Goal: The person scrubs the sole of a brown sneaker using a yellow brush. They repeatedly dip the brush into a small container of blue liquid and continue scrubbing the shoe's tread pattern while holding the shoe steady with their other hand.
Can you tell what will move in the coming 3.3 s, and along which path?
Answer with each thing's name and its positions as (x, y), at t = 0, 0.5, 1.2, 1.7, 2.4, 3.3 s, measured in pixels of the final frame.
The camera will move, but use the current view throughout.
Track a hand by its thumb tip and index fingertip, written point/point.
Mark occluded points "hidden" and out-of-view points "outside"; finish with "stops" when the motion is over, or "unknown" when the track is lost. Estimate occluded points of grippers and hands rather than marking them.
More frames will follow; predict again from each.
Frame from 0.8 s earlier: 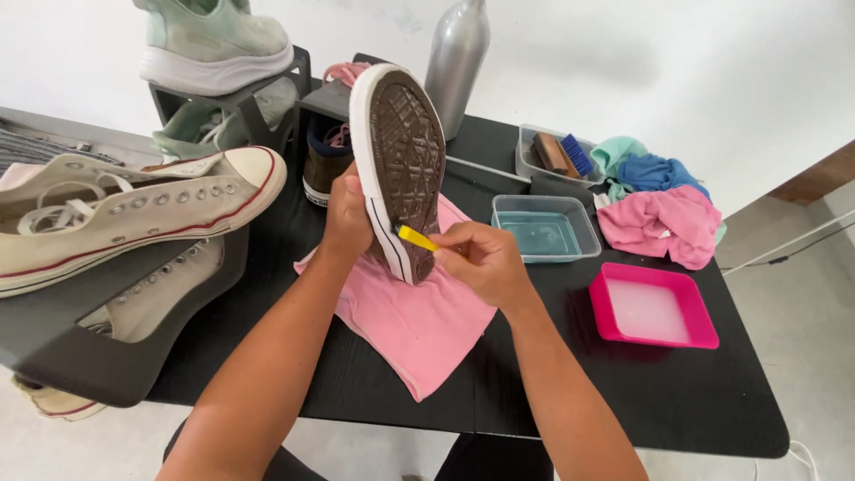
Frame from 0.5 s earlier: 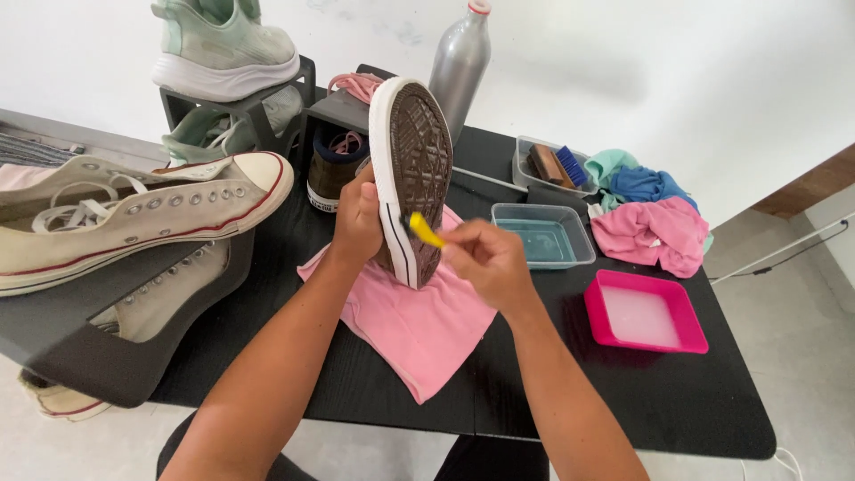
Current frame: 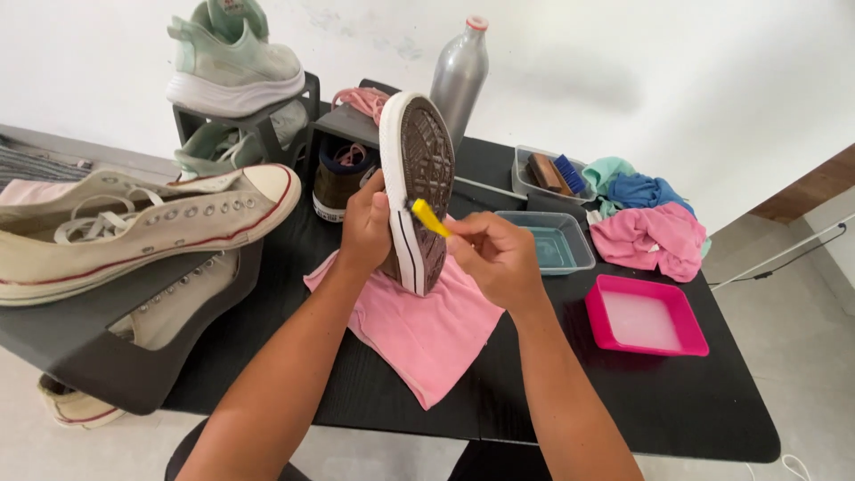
brown sneaker with white rim: (417, 190) (415, 191) (415, 192) (403, 192) (396, 190) (393, 185)
yellow brush: (434, 222) (433, 214) (438, 218) (466, 246) (462, 252) (452, 262)
left hand: (376, 192)/(402, 167) (376, 191)/(404, 164) (378, 187)/(404, 158) (356, 187)/(389, 160) (356, 189)/(373, 164) (341, 169)/(388, 175)
right hand: (449, 240)/(449, 225) (449, 230)/(447, 216) (459, 232)/(455, 223) (479, 255)/(475, 250) (472, 257)/(464, 253) (463, 265)/(456, 262)

